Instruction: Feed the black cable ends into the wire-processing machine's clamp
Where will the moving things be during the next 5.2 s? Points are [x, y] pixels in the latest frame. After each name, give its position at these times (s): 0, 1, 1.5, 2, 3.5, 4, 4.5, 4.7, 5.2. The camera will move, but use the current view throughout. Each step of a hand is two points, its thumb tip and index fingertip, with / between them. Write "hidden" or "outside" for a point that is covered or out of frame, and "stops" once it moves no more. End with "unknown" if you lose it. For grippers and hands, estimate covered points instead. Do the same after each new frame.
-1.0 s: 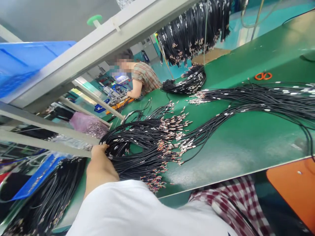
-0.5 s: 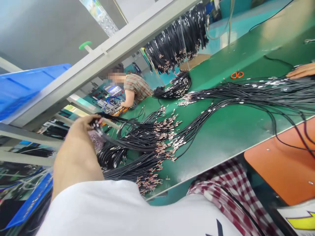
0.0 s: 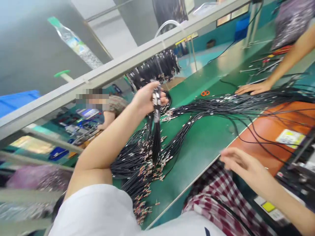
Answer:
bundle of black cables with white labels: [157, 108] hidden hidden [254, 142] [229, 127] [241, 129] [236, 126] [239, 124] [242, 125]
loose bunch of black cables: [197, 118] [191, 118] [198, 116] [202, 94] [200, 100] stops
clear plastic wrap strip: hidden hidden hidden hidden [233, 147] [241, 151] [243, 152] [244, 150] [245, 143]
left hand: [158, 81]/[164, 92] [191, 118]/[189, 114] [196, 120]/[195, 117] [193, 96]/[197, 93] [208, 121]/[216, 113] [238, 136]/[251, 138] [243, 150]/[239, 152] [243, 149]/[238, 150] [246, 135]/[249, 137]

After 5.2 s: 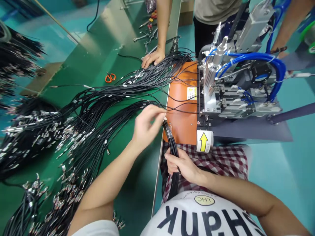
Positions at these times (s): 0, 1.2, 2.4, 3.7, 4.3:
bundle of black cables with white labels: [157, 108] [159, 108] [150, 114] [156, 114] [151, 114]
clear plastic wrap strip: [167, 127] hidden [161, 141] [180, 118] [163, 140]
left hand: [163, 119]/[167, 118] [182, 127]/[194, 120] [156, 144]/[156, 146] [152, 105]/[150, 89] [163, 140]/[162, 143]
right hand: [165, 155]/[169, 157] [170, 157]/[173, 158] [175, 158]/[179, 163] [170, 157]/[173, 160] [173, 162]/[176, 165]

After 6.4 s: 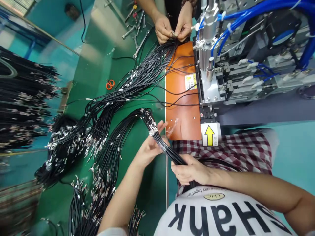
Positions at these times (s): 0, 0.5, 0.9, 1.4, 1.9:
bundle of black cables with white labels: [147, 117] [146, 122] [137, 124] [147, 120] [145, 120]
clear plastic wrap strip: [168, 133] [148, 157] [156, 158] [145, 152] [136, 148]
left hand: [164, 148]/[164, 128] [129, 172]/[134, 169] [168, 135]/[173, 133] [167, 151]/[167, 138] [104, 146]/[110, 145]
right hand: [172, 169]/[180, 171] [175, 168]/[182, 171] [162, 184]/[174, 182] [167, 173]/[177, 174] [172, 167]/[181, 169]

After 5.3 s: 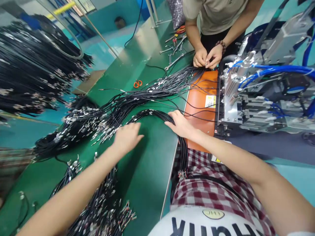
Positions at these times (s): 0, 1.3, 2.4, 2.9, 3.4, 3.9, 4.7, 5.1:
bundle of black cables with white labels: [157, 114] [140, 120] [148, 111] stops
single black cable: hidden hidden hidden hidden [190, 133] [217, 135] [213, 131] [211, 132]
left hand: [146, 135]/[142, 128] [180, 214]/[179, 220] [184, 139]/[185, 144] [183, 139]/[183, 140] [191, 130]/[190, 131] [211, 138]/[204, 138] [237, 138]/[240, 138] [230, 134]/[230, 136]
right hand: [167, 122]/[168, 116] [176, 169]/[180, 172] [201, 162]/[202, 169] [204, 161]/[205, 166] [213, 157]/[211, 157] [241, 140]/[240, 138] [246, 138]/[247, 134] [243, 135]/[240, 135]

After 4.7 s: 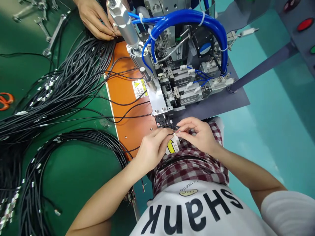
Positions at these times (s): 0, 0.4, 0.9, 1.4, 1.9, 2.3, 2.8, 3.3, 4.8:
single black cable: [138, 148] [136, 150] [135, 151] [135, 154] [135, 156] [135, 156] [133, 155] [132, 156] [132, 161]
left hand: [170, 137]/[174, 134] [163, 136]/[165, 135] [163, 137]/[167, 135] [170, 137]/[170, 136] [169, 137]/[169, 135] [168, 136]/[167, 135] [168, 137]/[165, 134] [164, 134]/[164, 134] [172, 149]/[175, 147]
right hand: [178, 134]/[179, 126] [172, 133]/[173, 132] [169, 138]/[169, 135] [167, 141]/[171, 141] [167, 140]/[171, 140] [166, 140]/[170, 140] [164, 139]/[169, 140] [163, 139]/[168, 140] [174, 144]/[177, 146]

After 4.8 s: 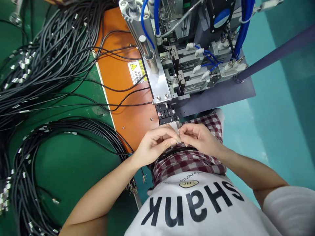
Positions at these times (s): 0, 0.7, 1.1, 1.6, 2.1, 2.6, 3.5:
single black cable: [131, 153] [135, 131] stops
left hand: [176, 141]/[179, 139] [164, 115]/[169, 113] stops
right hand: [178, 135]/[181, 138] [175, 108]/[177, 111] [176, 108]/[178, 111] [176, 108]/[178, 111] [176, 108]/[178, 111] [176, 108]/[178, 111] [176, 107]/[175, 108]

